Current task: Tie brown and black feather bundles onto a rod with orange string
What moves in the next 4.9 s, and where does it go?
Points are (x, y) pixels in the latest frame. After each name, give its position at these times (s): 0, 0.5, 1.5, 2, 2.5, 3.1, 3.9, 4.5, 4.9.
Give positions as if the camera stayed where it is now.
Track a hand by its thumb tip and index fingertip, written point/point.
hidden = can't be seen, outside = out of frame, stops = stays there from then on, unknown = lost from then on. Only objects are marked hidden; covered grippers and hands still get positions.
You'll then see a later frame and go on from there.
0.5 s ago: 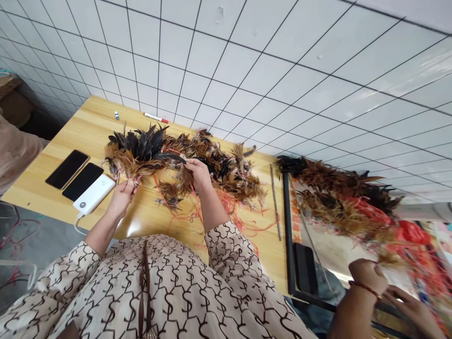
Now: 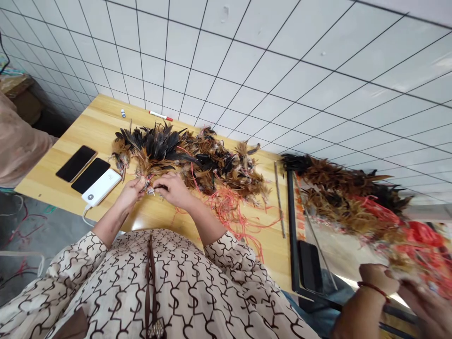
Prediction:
rod with black and brown feather head: (155, 153) (163, 159) (166, 158) (164, 162) (167, 163) (169, 165) (168, 159) (180, 165) (179, 167)
orange binding string: hidden hidden hidden hidden hidden hidden (161, 191) (163, 185) (165, 181)
left hand: (150, 175)/(147, 185) (155, 183)/(151, 192) (155, 187)/(148, 194) (152, 189)/(148, 197) (156, 195)/(150, 201) (155, 192)/(151, 197) (152, 185)/(149, 194) (156, 188)/(160, 182) (158, 190)/(162, 184)
right hand: (156, 189)/(152, 190) (155, 189)/(151, 189) (155, 186)/(156, 177) (146, 195)/(147, 194) (148, 193)/(150, 201) (149, 191)/(151, 199) (150, 194)/(159, 196) unknown

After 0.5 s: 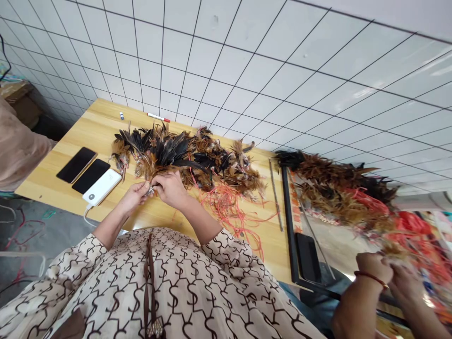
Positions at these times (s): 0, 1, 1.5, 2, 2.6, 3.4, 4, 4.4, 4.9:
rod with black and brown feather head: (162, 157) (166, 156) (164, 160) (166, 161) (168, 163) (167, 157) (179, 163) (178, 165) (156, 153)
orange binding string: hidden hidden hidden hidden hidden (162, 188) (163, 183) (165, 179) (166, 175)
left hand: (155, 181)/(151, 190) (155, 184)/(149, 192) (152, 186)/(148, 195) (156, 192)/(150, 198) (155, 188)/(151, 195) (153, 182)/(149, 192) (156, 186)/(159, 181) (158, 188)/(161, 183) (148, 178)/(147, 188)
right hand: (155, 187)/(151, 187) (155, 184)/(155, 176) (146, 192)/(147, 192) (148, 189)/(151, 198) (150, 187)/(152, 196) (151, 191)/(159, 193) unknown

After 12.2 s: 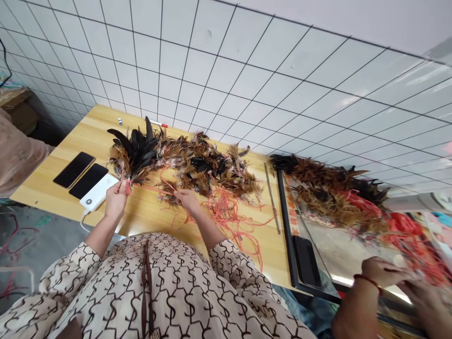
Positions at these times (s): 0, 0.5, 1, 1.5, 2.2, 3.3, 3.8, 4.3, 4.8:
rod with black and brown feather head: (136, 156) (137, 157) (135, 158) (146, 160) (152, 160) (155, 160) (149, 161) (139, 160) (134, 158)
brown feather bundle: hidden (190, 167) (185, 166) (153, 181) (152, 177) (153, 176) (150, 177) hidden hidden
left hand: (126, 180)/(127, 190) (130, 178)/(129, 190) (131, 179)/(130, 191) (140, 181)/(137, 192) (144, 185)/(142, 195) (146, 189)/(143, 198) (140, 185)/(137, 197) (133, 182)/(132, 189) (130, 181)/(126, 190)
right hand: (172, 191)/(179, 200) (182, 173)/(179, 173) (182, 168)/(177, 168) (149, 191)/(146, 192) (144, 187)/(142, 190) (145, 187)/(145, 189) (166, 161)/(164, 164) (158, 198)/(154, 199) (177, 188)/(172, 187)

